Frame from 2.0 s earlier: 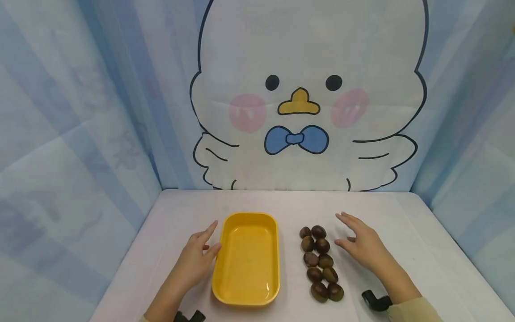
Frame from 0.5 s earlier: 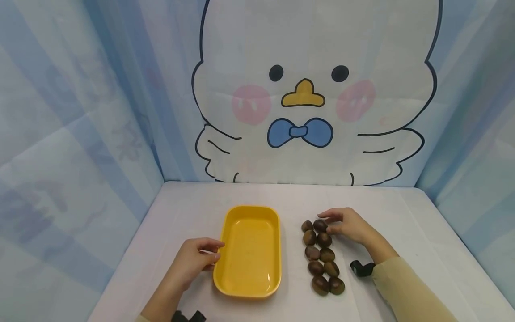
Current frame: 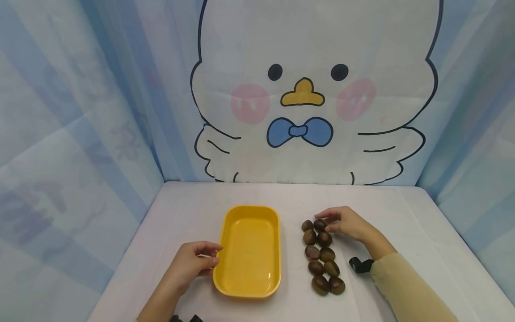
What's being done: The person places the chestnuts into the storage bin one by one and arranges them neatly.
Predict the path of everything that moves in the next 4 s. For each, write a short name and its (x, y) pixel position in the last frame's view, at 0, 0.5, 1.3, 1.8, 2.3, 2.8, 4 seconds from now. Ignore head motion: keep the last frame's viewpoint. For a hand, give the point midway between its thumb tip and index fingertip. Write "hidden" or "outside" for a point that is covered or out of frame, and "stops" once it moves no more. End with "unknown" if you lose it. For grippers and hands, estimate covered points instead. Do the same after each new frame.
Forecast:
dark brown chestnut: (320, 225) (320, 225) (323, 219) (312, 213) (295, 208) (277, 203) (243, 206)
right hand: (320, 222) (320, 223) (321, 217) (311, 211) (295, 206) (277, 202) (244, 204)

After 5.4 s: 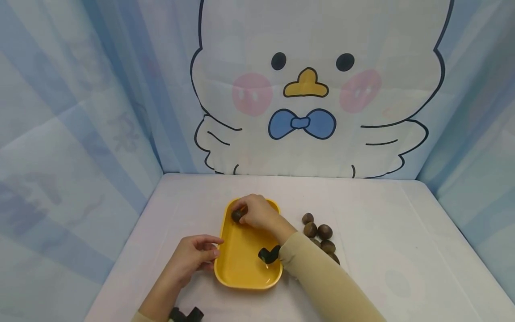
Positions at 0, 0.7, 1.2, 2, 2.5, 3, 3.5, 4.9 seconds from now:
right hand: (238, 215) (241, 216) (244, 212) (257, 202) (273, 198) (294, 200) (308, 199) (309, 212)

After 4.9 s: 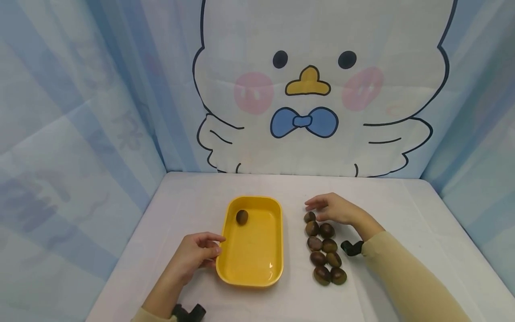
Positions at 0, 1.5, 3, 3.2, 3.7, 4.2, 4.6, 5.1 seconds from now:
small brown chestnut: (310, 217) (314, 214) (298, 205) (291, 205) (279, 206) (263, 196) (253, 195) (245, 205)
right hand: (311, 211) (312, 213) (296, 204) (289, 205) (278, 204) (263, 196) (253, 195) (245, 203)

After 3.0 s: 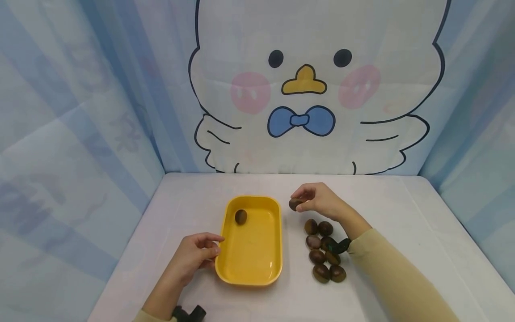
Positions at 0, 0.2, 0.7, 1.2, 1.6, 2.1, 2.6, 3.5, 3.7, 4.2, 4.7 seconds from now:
small brown chestnut: (295, 204) (289, 204) (277, 205) (261, 196) (250, 195) (242, 205) (243, 215) (241, 224) (238, 226) stops
right hand: (294, 203) (287, 204) (275, 204) (261, 195) (250, 194) (243, 203) (245, 214) (243, 224) (242, 224) (244, 220) (244, 215)

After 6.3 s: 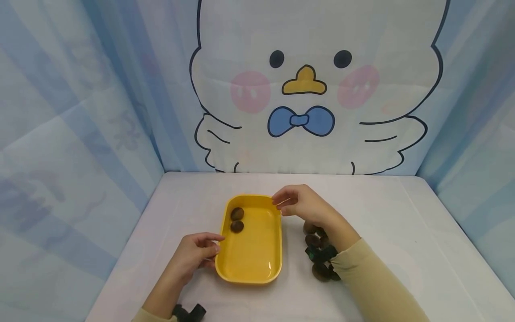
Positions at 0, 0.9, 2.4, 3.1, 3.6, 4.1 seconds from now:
round brown chestnut: (324, 227) (324, 227) (324, 227) (325, 223) (321, 215) (309, 208)
right hand: (278, 205) (310, 205) (324, 226) (324, 223) (319, 215) (309, 207)

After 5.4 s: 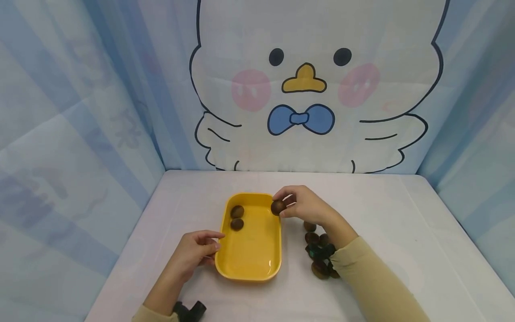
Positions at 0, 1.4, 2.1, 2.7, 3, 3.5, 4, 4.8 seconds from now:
round brown chestnut: (278, 207) (241, 217) (236, 230) stops
right hand: (278, 207) (242, 219) (238, 230) (236, 232) (237, 229) (243, 219) (252, 214) (279, 204)

